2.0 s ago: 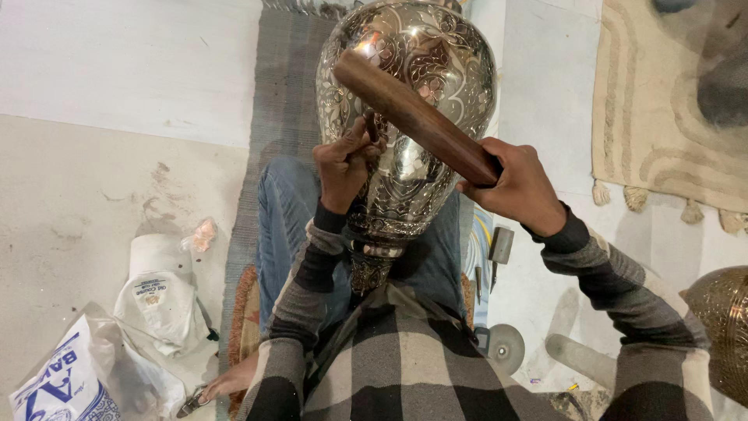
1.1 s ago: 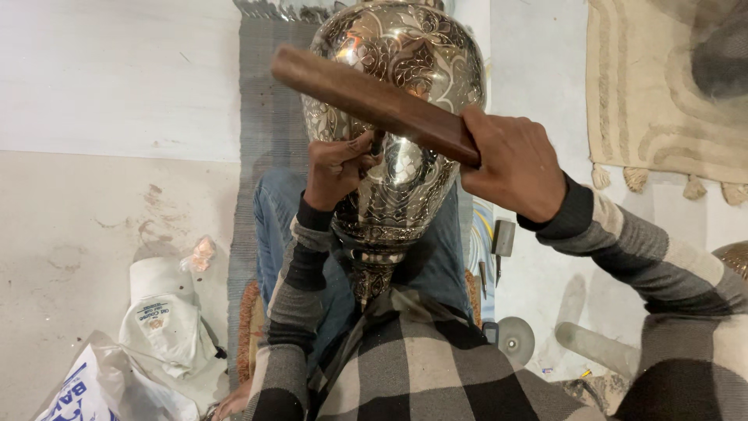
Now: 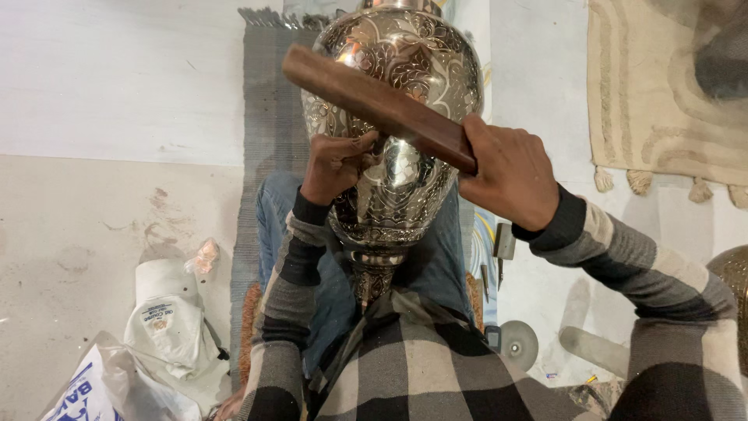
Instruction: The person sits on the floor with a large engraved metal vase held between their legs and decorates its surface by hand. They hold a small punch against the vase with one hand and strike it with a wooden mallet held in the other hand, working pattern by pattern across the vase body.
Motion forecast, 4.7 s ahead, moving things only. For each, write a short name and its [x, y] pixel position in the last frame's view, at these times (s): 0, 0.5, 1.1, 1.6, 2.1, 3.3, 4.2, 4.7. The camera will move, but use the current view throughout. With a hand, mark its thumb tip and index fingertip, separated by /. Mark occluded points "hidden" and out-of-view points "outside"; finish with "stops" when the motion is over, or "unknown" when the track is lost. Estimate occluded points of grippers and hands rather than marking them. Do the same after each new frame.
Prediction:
wooden mallet stick: [386, 110] [389, 109] [433, 73] [395, 116] [402, 110] [490, 84] [407, 101] [406, 106]
left hand: [375, 142]/[385, 130] [378, 152]/[386, 130] [379, 141]/[386, 126] [376, 139]/[388, 131] [381, 145]/[389, 127] [385, 137]/[387, 119] [388, 136]/[396, 120] [382, 142]/[392, 124]
right hand: [466, 177]/[469, 138] [459, 175]/[464, 142] [457, 154]/[467, 131] [473, 173]/[473, 142] [471, 171]/[469, 138] [464, 173]/[475, 151] [479, 169]/[480, 137] [476, 173]/[478, 146]

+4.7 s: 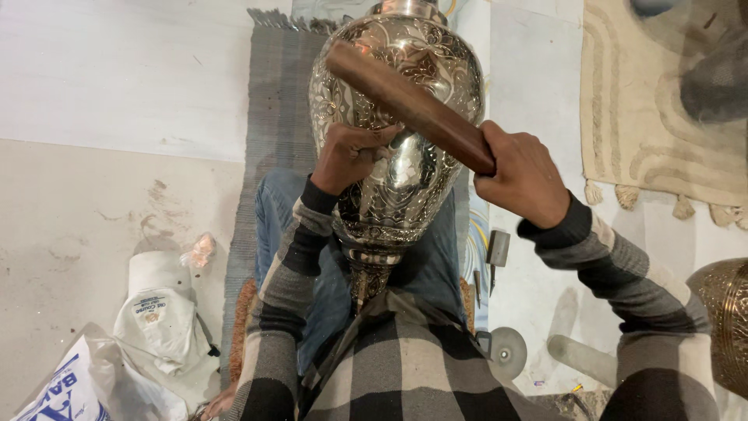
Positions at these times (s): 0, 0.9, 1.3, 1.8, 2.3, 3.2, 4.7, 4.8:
wooden mallet stick: [414, 108] [417, 128] [489, 157] [459, 225] [450, 131] [431, 146] [416, 145] [427, 142]
small metal punch: [397, 138] [395, 147] [361, 126] [390, 149] [398, 161] [397, 183] [398, 181] [404, 179]
left hand: [388, 142]/[400, 125] [386, 143]/[386, 152] [376, 140]/[367, 108] [407, 157]/[397, 141] [405, 162]/[406, 149] [401, 177]/[386, 146] [401, 172]/[402, 145] [402, 176]/[398, 140]
right hand: [478, 176]/[482, 150] [474, 192]/[482, 167] [450, 222]/[465, 209] [440, 263]/[456, 259] [490, 191]/[503, 179] [477, 148]/[505, 147] [493, 164]/[497, 141] [485, 150]/[505, 137]

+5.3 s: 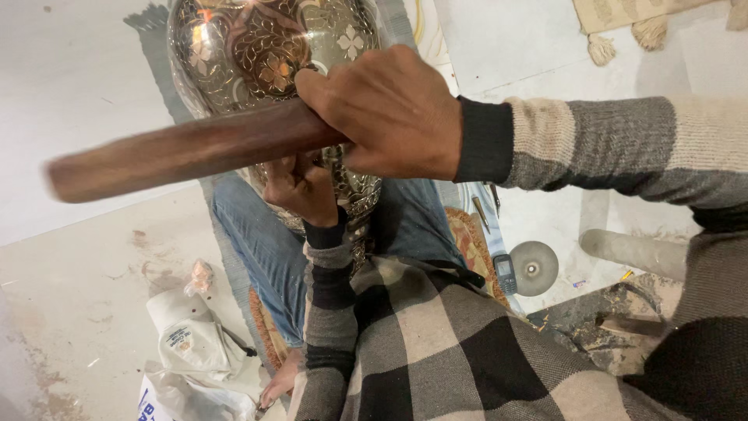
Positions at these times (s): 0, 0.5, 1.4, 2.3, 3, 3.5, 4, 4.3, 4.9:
wooden mallet stick: [222, 144] [203, 133] [265, 125] [201, 85] [267, 122] [279, 116] [280, 107] [261, 106] [238, 49]
small metal punch: [300, 164] [303, 159] [298, 151] [300, 138] [307, 146] [310, 142] [310, 139] [311, 138] [310, 132]
left hand: [293, 158]/[264, 130] [297, 152]/[281, 125] [297, 142]/[283, 120] [308, 139]/[296, 120] [286, 145]/[293, 115] [295, 143]/[293, 115] [292, 144]/[305, 118] [294, 153]/[300, 115] [296, 147]/[307, 117]
right hand: [335, 130]/[335, 102] [339, 133]/[332, 92] [344, 111]/[354, 90] [353, 119]/[335, 69] [371, 116]/[367, 93] [387, 113]/[364, 74] [388, 116]/[382, 87] [378, 125]/[372, 87] [371, 109]/[365, 70]

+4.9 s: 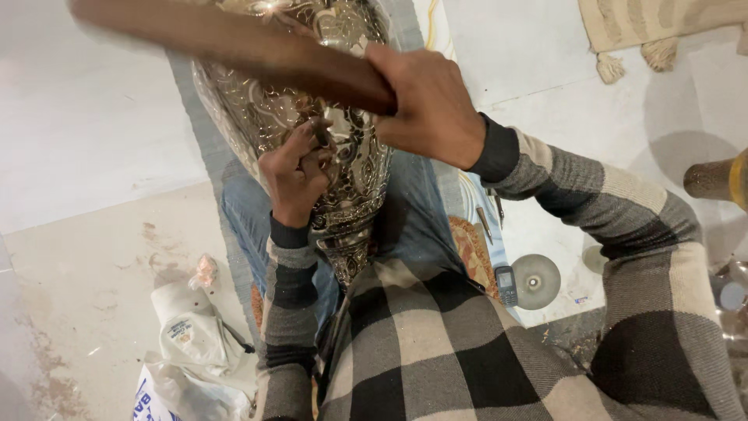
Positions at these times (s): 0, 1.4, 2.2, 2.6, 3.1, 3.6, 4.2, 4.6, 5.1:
wooden mallet stick: [257, 49] [423, 157] [282, 118] [273, 106] [283, 100] [300, 105] [316, 98] [341, 89] [355, 87]
small metal punch: [320, 132] [304, 146] [318, 144] [317, 141] [321, 140] [323, 140] [329, 140] stops
left hand: [305, 146]/[317, 117] [309, 149]/[296, 129] [309, 157]/[307, 135] [302, 163]/[305, 131] [314, 156]/[312, 131] [304, 152]/[315, 130] [309, 150]/[320, 126] [311, 160]/[325, 131] [316, 160]/[324, 133]
right hand: [379, 112]/[375, 74] [412, 226]/[421, 209] [400, 150]/[379, 109] [392, 147]/[372, 100] [389, 152]/[378, 111] [396, 152]/[390, 117] [405, 160]/[404, 133] [414, 162]/[417, 138] [415, 170]/[419, 147]

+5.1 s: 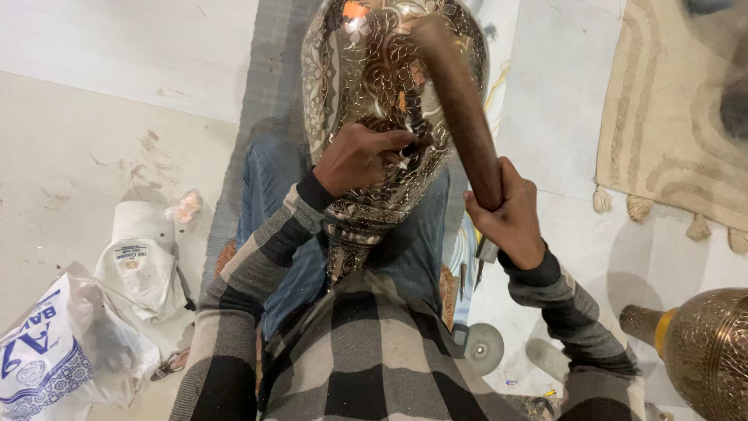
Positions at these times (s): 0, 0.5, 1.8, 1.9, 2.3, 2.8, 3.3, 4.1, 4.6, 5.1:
wooden mallet stick: [460, 112] [444, 120] [463, 140] [481, 146] [519, 154] [451, 153] [465, 169] [466, 123] [427, 134] [495, 136]
small metal punch: [414, 146] [414, 150] [417, 160] [417, 160] [414, 161] [414, 162] [406, 154] [405, 149] [401, 155] [407, 158]
left hand: [390, 154]/[416, 135] [391, 153]/[419, 142] [388, 156]/[425, 148] [382, 159]/[424, 148] [387, 156]/[419, 148] [377, 155]/[414, 152] [374, 149]/[410, 138] [375, 152]/[407, 134] [370, 146]/[411, 139] [368, 158]/[408, 148]
right hand: [474, 202]/[487, 185] [462, 198]/[473, 181] [450, 209]/[464, 201] [450, 209]/[466, 202] [448, 215]/[466, 209] [455, 228]/[469, 223] [443, 234]/[456, 220] [465, 204]/[478, 188] [457, 206]/[470, 193] [455, 199]/[471, 196]

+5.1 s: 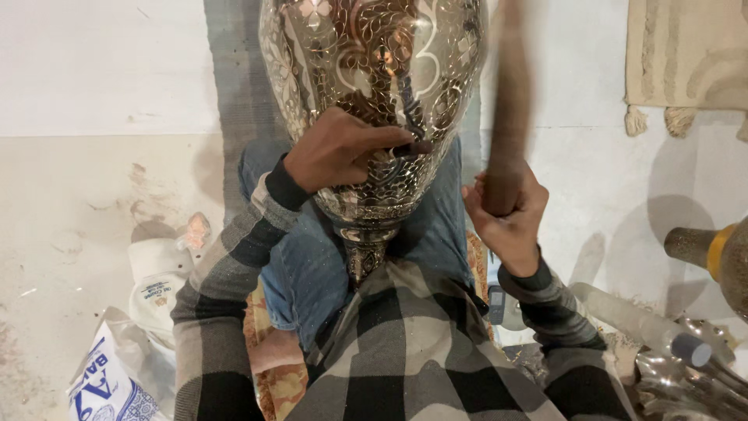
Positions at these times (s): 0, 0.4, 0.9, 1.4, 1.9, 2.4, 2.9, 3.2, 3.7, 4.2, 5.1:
wooden mallet stick: [510, 105] [438, 123] [510, 147] [481, 172] [574, 143] [522, 136] [469, 145] [454, 164] [489, 148] [443, 120] [456, 104]
small metal punch: [409, 149] [407, 151] [413, 156] [413, 161] [397, 145] [404, 148] [409, 155] [403, 156] [399, 123] [384, 130] [394, 130]
left hand: [365, 156]/[408, 137] [367, 149]/[415, 136] [367, 154]/[417, 140] [369, 148]/[418, 146] [363, 144]/[402, 129] [361, 151]/[406, 136] [358, 140]/[410, 139] [366, 137]/[415, 138] [365, 118]/[403, 114] [346, 128]/[386, 123] [351, 138]/[390, 119]
right hand: [473, 188]/[491, 181] [468, 204]/[483, 191] [466, 211]/[480, 200] [461, 225]/[479, 221] [462, 215]/[480, 205] [468, 201]/[488, 198] [458, 205]/[469, 197] [454, 208]/[469, 204] [436, 213]/[451, 203] [447, 190]/[465, 179] [473, 154]/[484, 136]

